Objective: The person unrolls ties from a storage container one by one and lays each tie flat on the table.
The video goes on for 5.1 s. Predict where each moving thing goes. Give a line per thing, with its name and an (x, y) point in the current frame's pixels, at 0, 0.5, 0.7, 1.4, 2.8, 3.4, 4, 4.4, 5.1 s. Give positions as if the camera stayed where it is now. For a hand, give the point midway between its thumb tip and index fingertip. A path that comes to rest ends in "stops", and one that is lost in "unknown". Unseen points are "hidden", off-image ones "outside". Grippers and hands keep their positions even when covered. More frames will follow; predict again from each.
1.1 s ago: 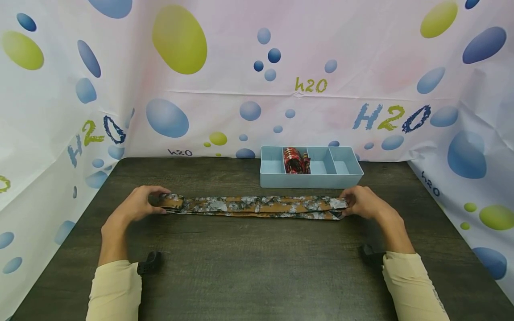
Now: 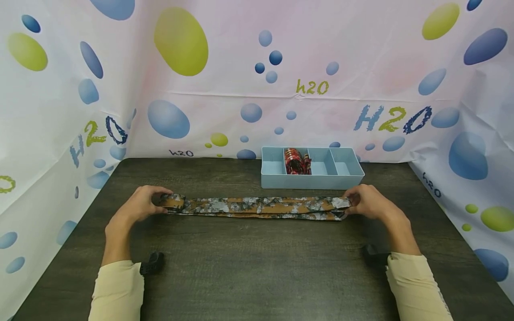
brown floral tie: (257, 207) (275, 204) (278, 204) (277, 206) (272, 205) stops
left hand: (168, 204) (184, 200) (189, 199) (191, 201) (173, 194) (169, 201) (169, 199) (170, 198) (175, 193)
right hand: (345, 208) (366, 201) (371, 202) (370, 209) (370, 209) (370, 209) (370, 209) (369, 209) (364, 174)

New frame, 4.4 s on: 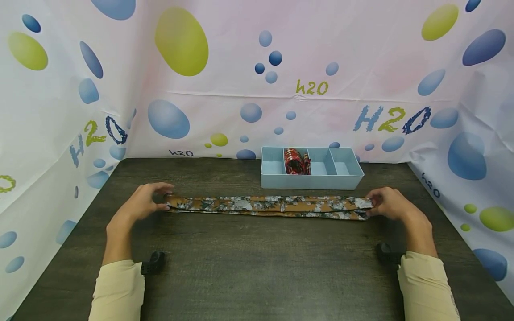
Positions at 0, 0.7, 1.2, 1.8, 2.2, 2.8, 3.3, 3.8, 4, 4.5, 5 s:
left hand: (170, 198) (175, 193) (175, 192) (184, 188) (199, 183) (234, 178) (261, 169) (275, 164) (279, 162) (289, 160) (293, 159)
right hand: (368, 209) (363, 174) (353, 166) stops

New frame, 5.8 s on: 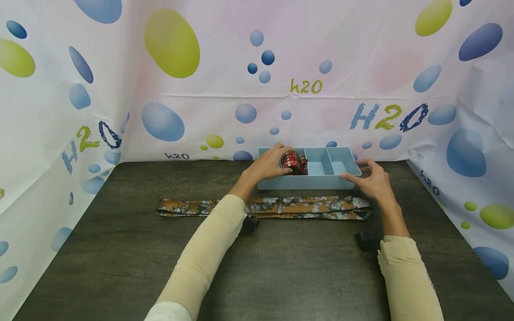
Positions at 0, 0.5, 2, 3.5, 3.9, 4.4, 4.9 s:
red multicolored patterned tie: (294, 163) (295, 163) (297, 164) (287, 159) (280, 158) (275, 162) (270, 172)
left hand: (294, 160) (301, 162) (298, 169) (285, 157) (278, 155) (272, 159) (267, 169)

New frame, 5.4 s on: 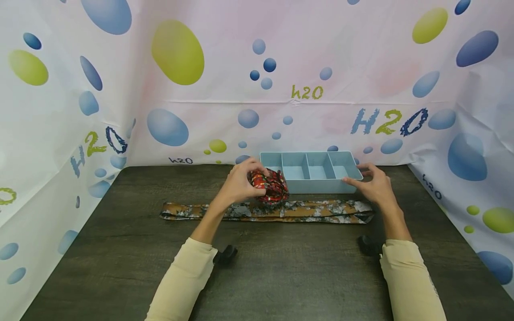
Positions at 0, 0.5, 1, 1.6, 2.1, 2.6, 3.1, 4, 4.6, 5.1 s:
red multicolored patterned tie: (269, 187) (271, 197) (272, 210) (273, 225) (274, 231) stops
left hand: (266, 184) (267, 194) (270, 208) (272, 224) (273, 229) (273, 228) (273, 228) (273, 227) (272, 228) (270, 224)
right hand: (353, 172) (353, 172) (352, 172) (353, 172) (352, 176) (334, 176) (321, 178) (299, 202) (280, 223) (278, 227)

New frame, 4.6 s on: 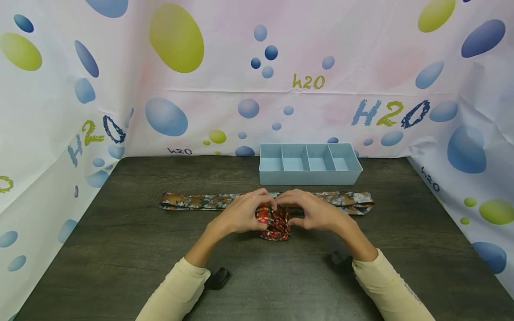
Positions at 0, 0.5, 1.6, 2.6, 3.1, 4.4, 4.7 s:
left hand: (272, 219) (270, 215) (266, 217) (266, 220) (272, 220) (238, 213) (232, 216)
right hand: (280, 214) (278, 218) (303, 227) (305, 232) stops

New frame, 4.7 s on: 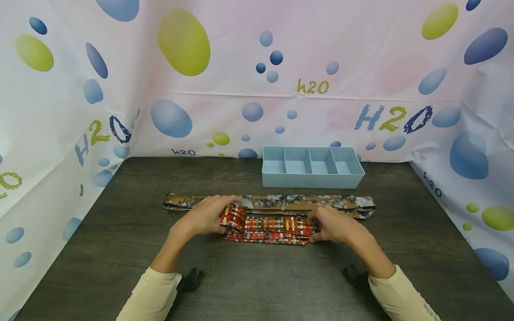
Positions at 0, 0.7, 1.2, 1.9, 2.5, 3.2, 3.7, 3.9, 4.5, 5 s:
red multicolored patterned tie: (267, 226) (268, 227) (269, 227) (264, 227) (255, 227) (251, 228) (252, 228) (254, 228) (246, 228) (239, 226)
left hand: (234, 217) (238, 219) (240, 219) (230, 212) (208, 212) (201, 217) (208, 219) (211, 219) (192, 211) (175, 216)

